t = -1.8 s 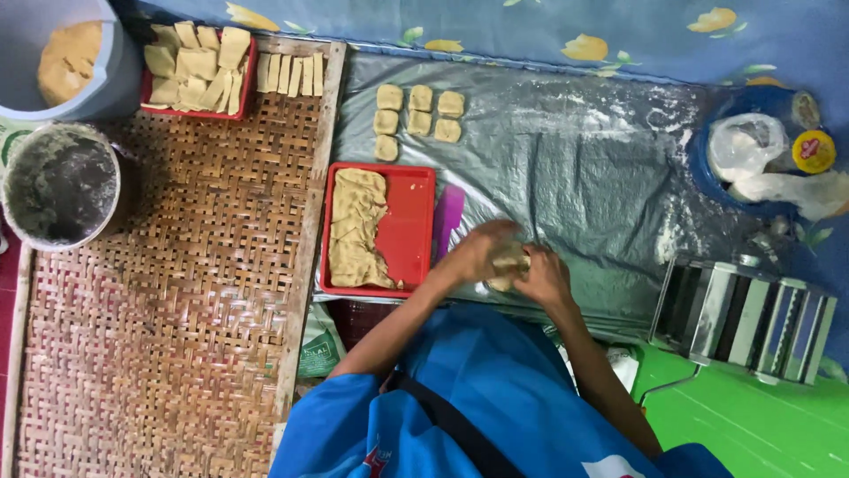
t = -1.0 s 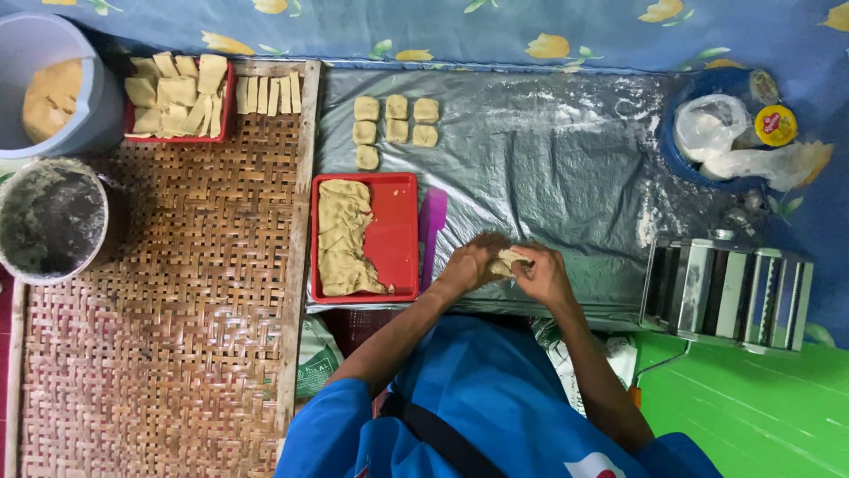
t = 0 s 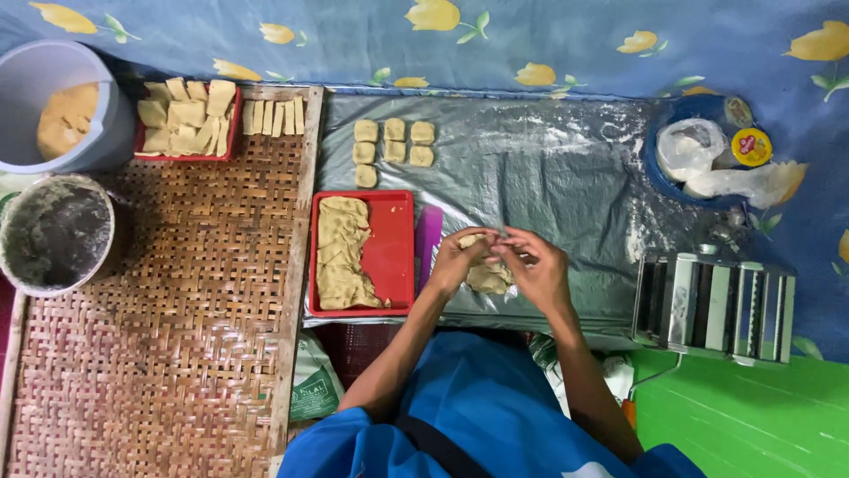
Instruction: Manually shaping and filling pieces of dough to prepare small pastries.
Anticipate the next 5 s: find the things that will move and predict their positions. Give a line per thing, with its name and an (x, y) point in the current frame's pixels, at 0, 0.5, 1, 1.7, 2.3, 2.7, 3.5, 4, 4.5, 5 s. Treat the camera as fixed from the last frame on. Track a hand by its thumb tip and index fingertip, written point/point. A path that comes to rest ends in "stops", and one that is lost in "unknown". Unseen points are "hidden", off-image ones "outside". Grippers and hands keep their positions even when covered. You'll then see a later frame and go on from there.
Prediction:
squarish dough piece: (472, 242) (478, 265) hidden hidden (489, 246) (459, 230) (485, 243) (498, 254) (494, 235) (501, 234)
left hand: (499, 239)/(501, 230) (488, 254)/(490, 260) (502, 267)/(502, 269) (498, 265)/(500, 263) (514, 241)/(517, 234) (475, 219)/(480, 222) (512, 231)/(513, 234) (494, 238)/(511, 239) (511, 239)/(512, 227) (511, 232)/(514, 228)
right hand: (505, 251)/(509, 230) (492, 293)/(505, 270) (499, 292)/(507, 279) (520, 273)/(520, 267) (511, 262)/(522, 240) (522, 241)/(532, 227) (483, 274)/(498, 221) (491, 252)/(495, 238) (512, 233)/(506, 229) (493, 243)/(499, 213)

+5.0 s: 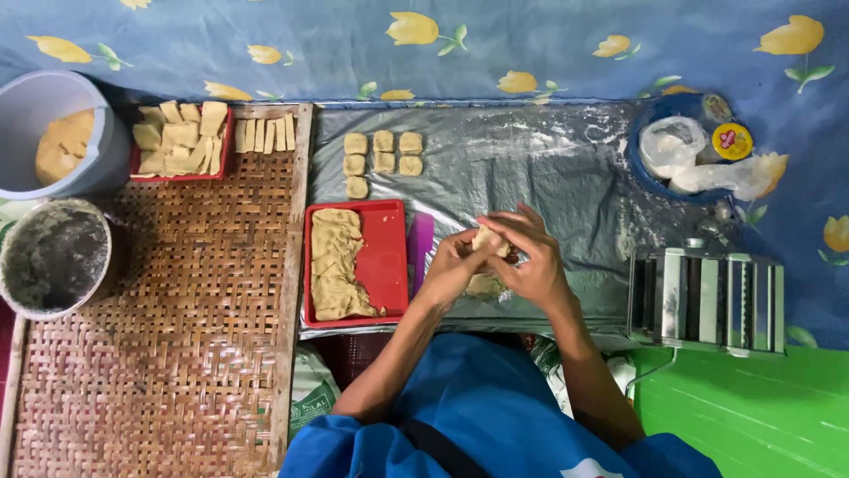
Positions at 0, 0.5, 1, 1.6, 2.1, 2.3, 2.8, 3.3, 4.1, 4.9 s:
squarish dough piece: (490, 242) (491, 238) (496, 242) (483, 225) (482, 236) (484, 242) (488, 233) (475, 228) (476, 237) (478, 240)
left hand: (499, 239)/(503, 236) (515, 236)/(512, 235) (511, 248)/(506, 243) (502, 235)/(486, 211) (483, 230)/(482, 226) (492, 233)/(490, 232) (499, 242)/(490, 227) (483, 218)/(479, 216) (486, 237)/(480, 229) (490, 241)/(484, 235)
right hand: (481, 251)/(485, 222) (487, 247)/(484, 218) (477, 247)/(476, 219) (476, 234)/(483, 200) (463, 266)/(472, 220) (460, 271)/(465, 213) (474, 246)/(472, 204) (468, 274)/(484, 203) (492, 287)/(505, 291) (495, 295)/(497, 285)

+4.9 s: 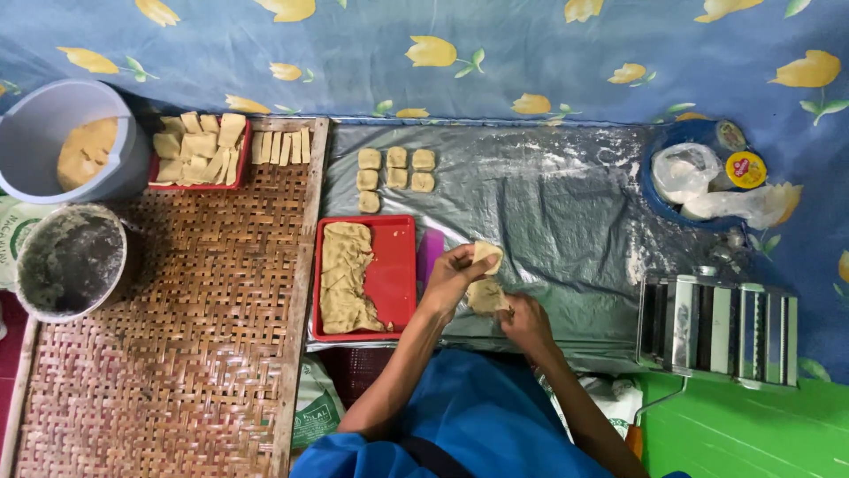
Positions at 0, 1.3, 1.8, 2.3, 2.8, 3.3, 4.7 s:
small scrap of dough: hidden (533, 273) (509, 252) (520, 261) hidden hidden hidden
left hand: (499, 258)/(492, 251) (493, 257)/(485, 248) (493, 246)/(493, 237) (495, 257)/(496, 246) (494, 252)/(486, 232) (502, 251)/(491, 240) (505, 238)/(505, 239)
right hand: (500, 312)/(503, 301) (527, 285)/(529, 269) (509, 265)/(515, 246) (522, 262)/(519, 250) (500, 293)/(502, 285) (510, 282)/(514, 266) (481, 268)/(484, 233)

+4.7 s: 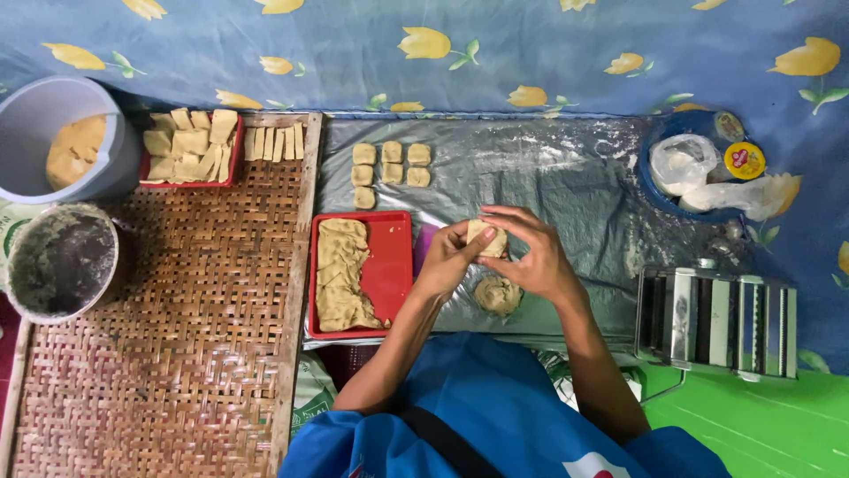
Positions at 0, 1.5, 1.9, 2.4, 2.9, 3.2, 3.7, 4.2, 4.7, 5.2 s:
left hand: (500, 229)/(501, 230) (504, 230)/(501, 229) (501, 237)/(494, 225) (505, 238)/(495, 228) (499, 226)/(494, 226) (507, 234)/(495, 229) (483, 223)/(479, 222) (495, 231)/(488, 224) (500, 234)/(495, 224) (473, 233)/(487, 232)
right hand: (477, 259)/(479, 223) (477, 257)/(482, 219) (483, 243)/(485, 215) (478, 245)/(478, 213) (478, 244)/(480, 207) (480, 241)/(482, 209) (469, 260)/(475, 210) (467, 253)/(469, 217) (471, 254)/(472, 215) (467, 263)/(475, 217)

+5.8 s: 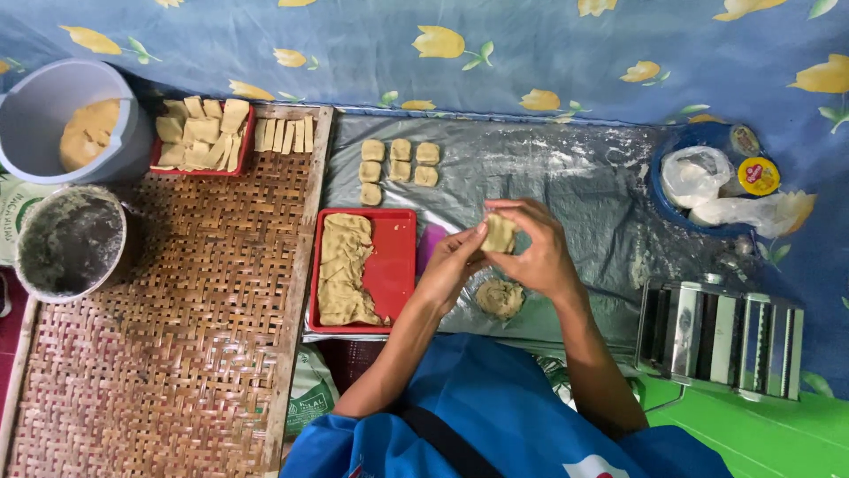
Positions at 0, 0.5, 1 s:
right hand: (482, 249)/(489, 215) (475, 252)/(481, 214) (468, 256)/(475, 204)

